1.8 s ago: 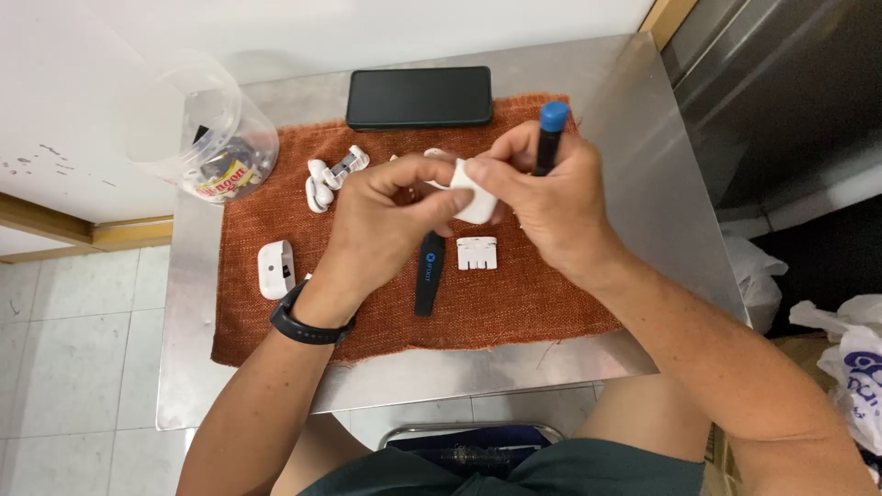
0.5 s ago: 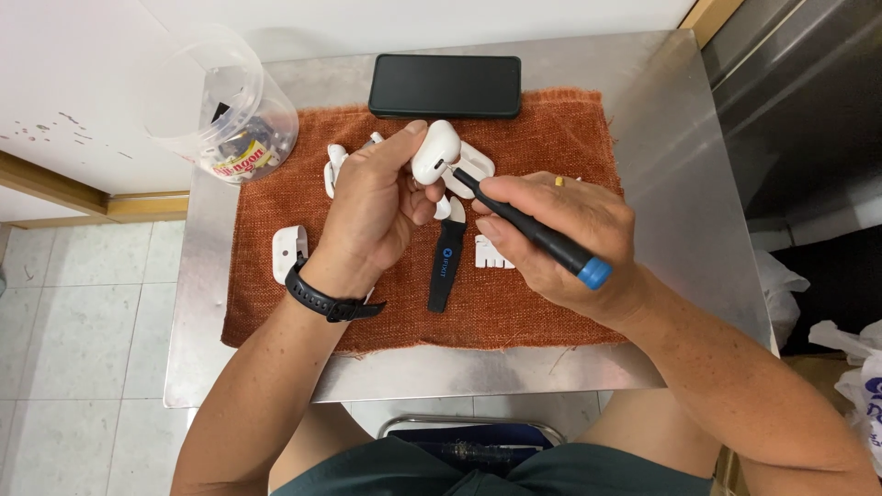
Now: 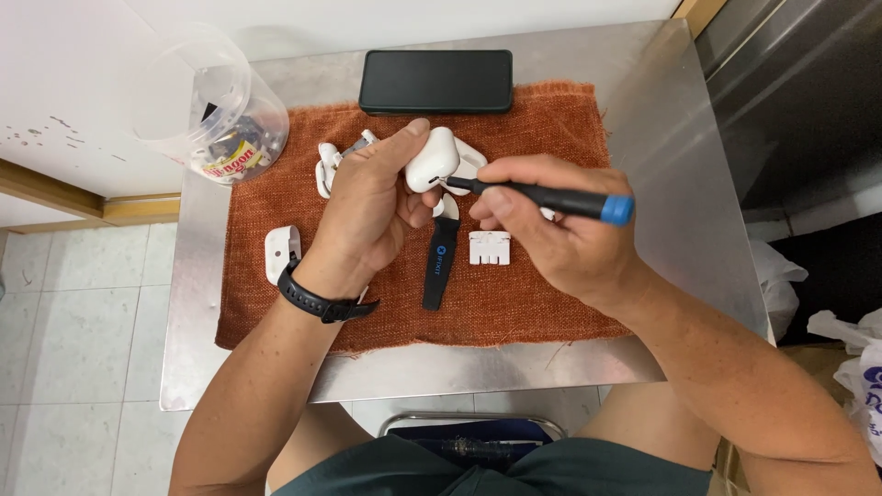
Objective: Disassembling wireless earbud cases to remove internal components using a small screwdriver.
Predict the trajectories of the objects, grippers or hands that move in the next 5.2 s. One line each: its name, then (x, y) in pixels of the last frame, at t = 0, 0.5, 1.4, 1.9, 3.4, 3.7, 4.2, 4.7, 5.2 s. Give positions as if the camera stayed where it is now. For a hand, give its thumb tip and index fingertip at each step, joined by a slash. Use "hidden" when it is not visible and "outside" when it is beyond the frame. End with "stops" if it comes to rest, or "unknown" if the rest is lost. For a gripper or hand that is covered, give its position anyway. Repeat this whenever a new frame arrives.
black screwdriver with blue cap: (537, 197) (537, 198) (543, 224) (534, 213) (501, 199) (520, 202) (529, 213) (533, 212) (552, 173)
white earbud case shell: (433, 160) (430, 169) (430, 177) (430, 179) (438, 187) (446, 183) (465, 176) (465, 179) (468, 165)
left hand: (424, 123)/(439, 148) (429, 124)/(451, 165) (429, 128)/(435, 179) (432, 130)/(438, 180) (438, 128)/(446, 186) (435, 129)/(448, 181) (444, 146)/(462, 166) (446, 149)/(462, 179) (478, 193)/(468, 153)
right hand: (492, 192)/(480, 176) (492, 204)/(480, 184) (494, 216)/(483, 200) (491, 208)/(475, 194) (450, 216)/(461, 164) (455, 205)/(466, 162) (467, 189)/(481, 171) (468, 192)/(485, 164) (483, 196)/(499, 110)

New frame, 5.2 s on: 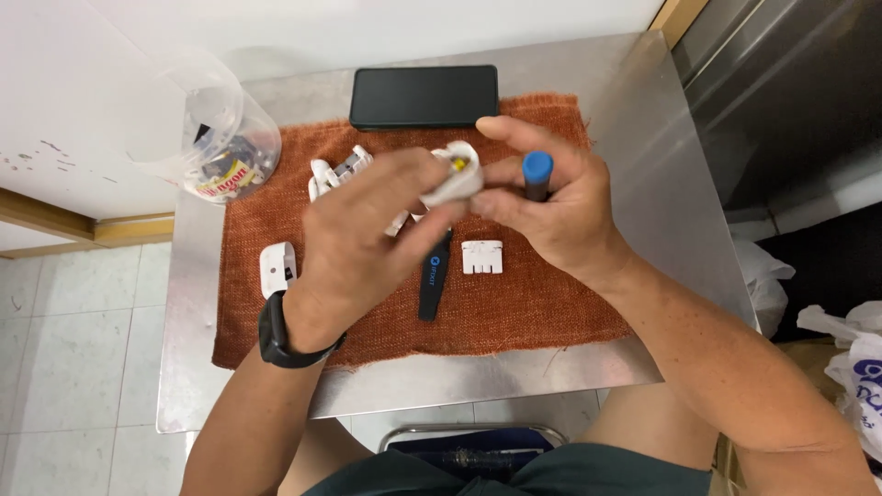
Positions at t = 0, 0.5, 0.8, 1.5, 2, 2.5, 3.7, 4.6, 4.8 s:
black screwdriver with blue cap: (536, 182) (562, 203) (551, 175) (562, 163) (570, 162) (625, 148) (568, 222) (630, 137) (593, 154)
white earbud case shell: (455, 176) (466, 191) (476, 184) (488, 179) (488, 178) (476, 176) (479, 182) (451, 174) (438, 169)
battery and circuit assembly with yellow tape: (458, 167) (466, 191) (476, 180) (489, 174) (489, 176) (474, 179) (477, 185) hidden hidden
left hand: (465, 203)/(453, 165) (458, 202)/(449, 165) (468, 197)/(458, 159) (473, 196)/(471, 160) (476, 198)/(469, 161) (465, 185)/(453, 155) (468, 195)/(455, 163) (439, 164)/(450, 166) (424, 156)/(440, 165)
right hand: (470, 205)/(482, 123) (489, 206)/(466, 155) (470, 190)/(464, 159) (478, 176)/(469, 154) (479, 182)/(476, 141) (593, 138)/(553, 114) (530, 223)/(534, 199) (642, 117)/(592, 125) (583, 132)/(550, 150)

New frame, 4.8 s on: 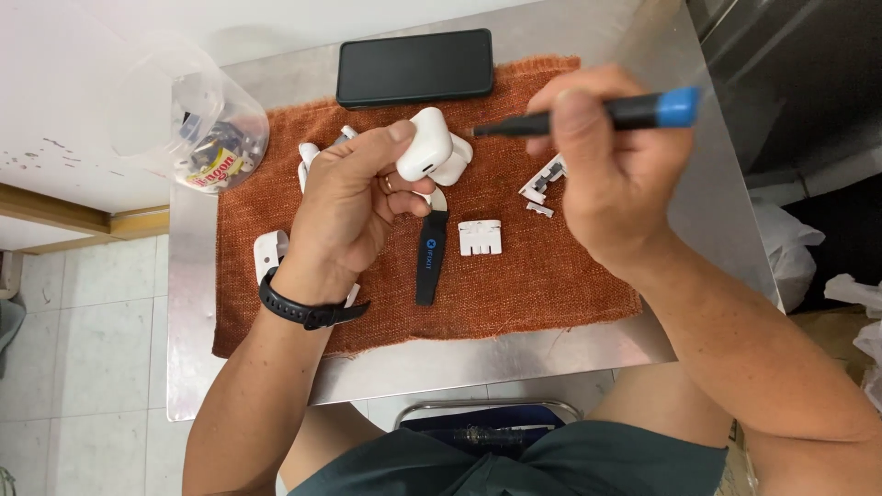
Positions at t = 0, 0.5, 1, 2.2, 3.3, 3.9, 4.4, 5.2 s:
black screwdriver with blue cap: (586, 118) (493, 157) (491, 159) (550, 186) (531, 188) (593, 189) (599, 119) (570, 175)
white earbud case shell: (425, 145) (427, 160) (426, 162) (459, 154) (457, 150) (452, 145) (459, 157) (465, 156)
left hand: (408, 132)/(427, 140) (413, 130)/(437, 156) (408, 126)/(429, 172) (446, 168)/(444, 129) (448, 157)/(434, 119) (441, 150)/(421, 116) (455, 166)/(436, 132) (450, 162)/(440, 126)
right hand: (572, 94)/(539, 117) (449, 173)/(439, 120) (445, 163)/(433, 132) (502, 191)/(508, 162) (481, 185)/(498, 162) (574, 158)/(529, 154) (583, 95)/(537, 78) (517, 176)/(534, 160)

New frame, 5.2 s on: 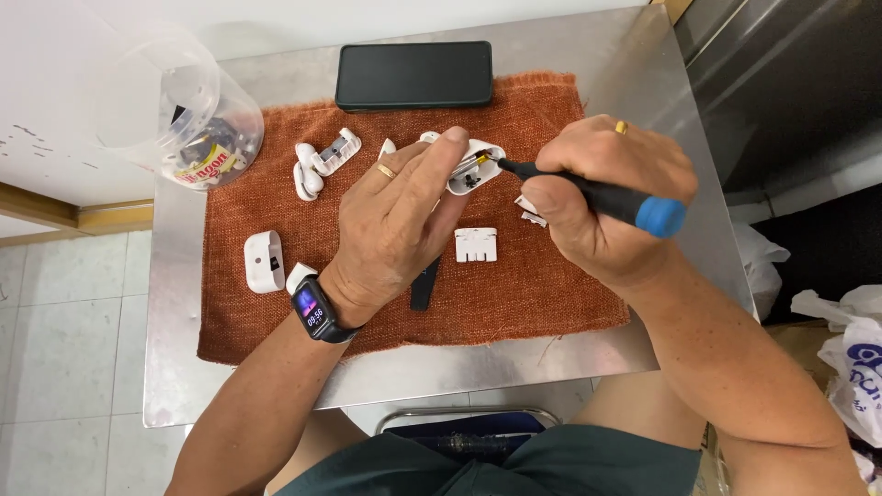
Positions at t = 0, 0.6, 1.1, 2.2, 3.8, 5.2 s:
black screwdriver with blue cap: (582, 190) (569, 187) (566, 199) (509, 136) hidden (462, 185)
white earbud case shell: (474, 167) (482, 173) (483, 172) (413, 162) (382, 142) (383, 148)
left hand: (457, 172)/(454, 137) (463, 175)/(464, 141) (469, 177)/(461, 142) (411, 131)/(426, 149) (368, 109)/(387, 143) (367, 117)/(374, 171)
right hand: (533, 190)/(544, 174) (511, 182)/(534, 177) (501, 183)/(530, 185) (462, 165)/(457, 111) outside/(572, 393) (408, 168)/(422, 160)

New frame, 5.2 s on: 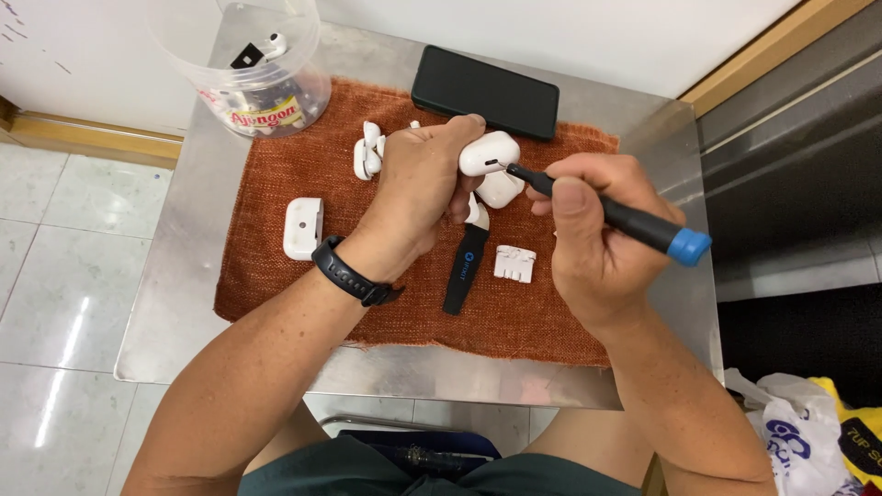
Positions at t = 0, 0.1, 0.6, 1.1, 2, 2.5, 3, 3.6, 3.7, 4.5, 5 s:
black screwdriver with blue cap: (604, 208) (606, 207) (596, 210) (587, 229) (631, 172) (630, 174) (623, 207) (578, 166) (600, 164) (622, 142) (625, 172)
white earbud case shell: (488, 153) (489, 156) (486, 157) (490, 167) (493, 166) (496, 166) (497, 159) (529, 152) (547, 147) (565, 146) (559, 160)
left hand: (480, 120)/(474, 171) (483, 123)/(475, 174) (474, 121)/(453, 179) (494, 138)/(479, 175) (492, 132)/(481, 178) (495, 134)/(484, 181) (492, 111)/(487, 171) (508, 146)/(533, 126) (503, 148)/(531, 140) (535, 177)/(537, 138) (523, 169)/(529, 147)
right hand: (570, 180)/(555, 175) (573, 177)/(555, 175) (560, 186)/(544, 182) (530, 205)/(545, 191) (603, 139)/(575, 160) (601, 143)/(574, 162) (584, 179)/(568, 181) (502, 191)/(552, 116) (525, 183)/(547, 122) (584, 136)/(547, 100) (560, 164)/(560, 113)

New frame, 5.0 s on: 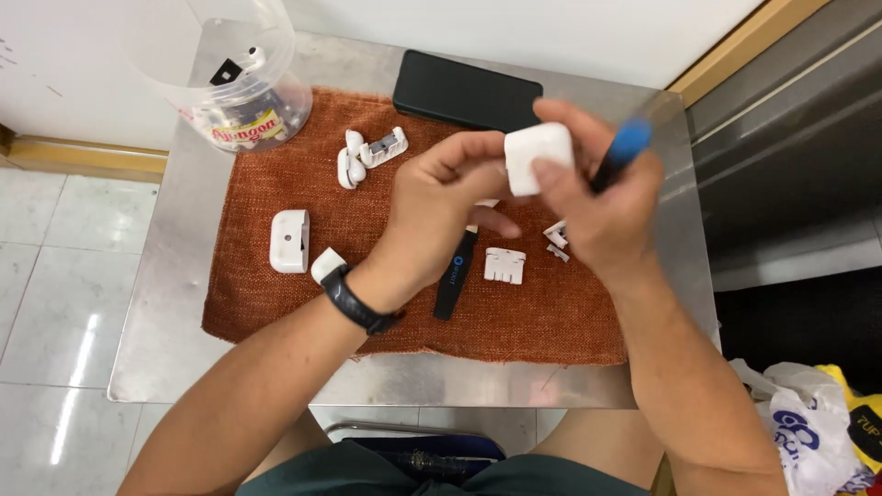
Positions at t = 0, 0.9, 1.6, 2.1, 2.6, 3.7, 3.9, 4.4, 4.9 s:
black screwdriver with blue cap: (606, 168) (613, 143) (599, 165) (606, 151) (606, 156) (617, 129) (608, 136) (622, 121) (612, 135)
white earbud case shell: (539, 158) (549, 144) (532, 155) (539, 149) (537, 154) (553, 132) (538, 141) (579, 133) (568, 118)
battery and circuit assembly with yellow tape: (527, 150) (536, 154) (525, 156) (517, 158) (512, 167) (534, 146) (514, 153) (496, 133) (499, 132)
left hand: (504, 170)/(510, 147) (519, 173)/(517, 159) (503, 172)/(513, 187) (513, 166)/(522, 162) (511, 173)/(518, 183) (509, 165)/(503, 139) (514, 165)/(503, 133) (493, 148)/(490, 102) (492, 149)/(490, 103)
right hand: (540, 163)/(537, 111) (572, 127)/(538, 94) (552, 147)/(542, 101) (567, 133)/(543, 93) (558, 143)/(540, 99) (576, 113)/(541, 90) (568, 120)/(537, 93) (590, 108)/(568, 96) (610, 104)/(543, 106)

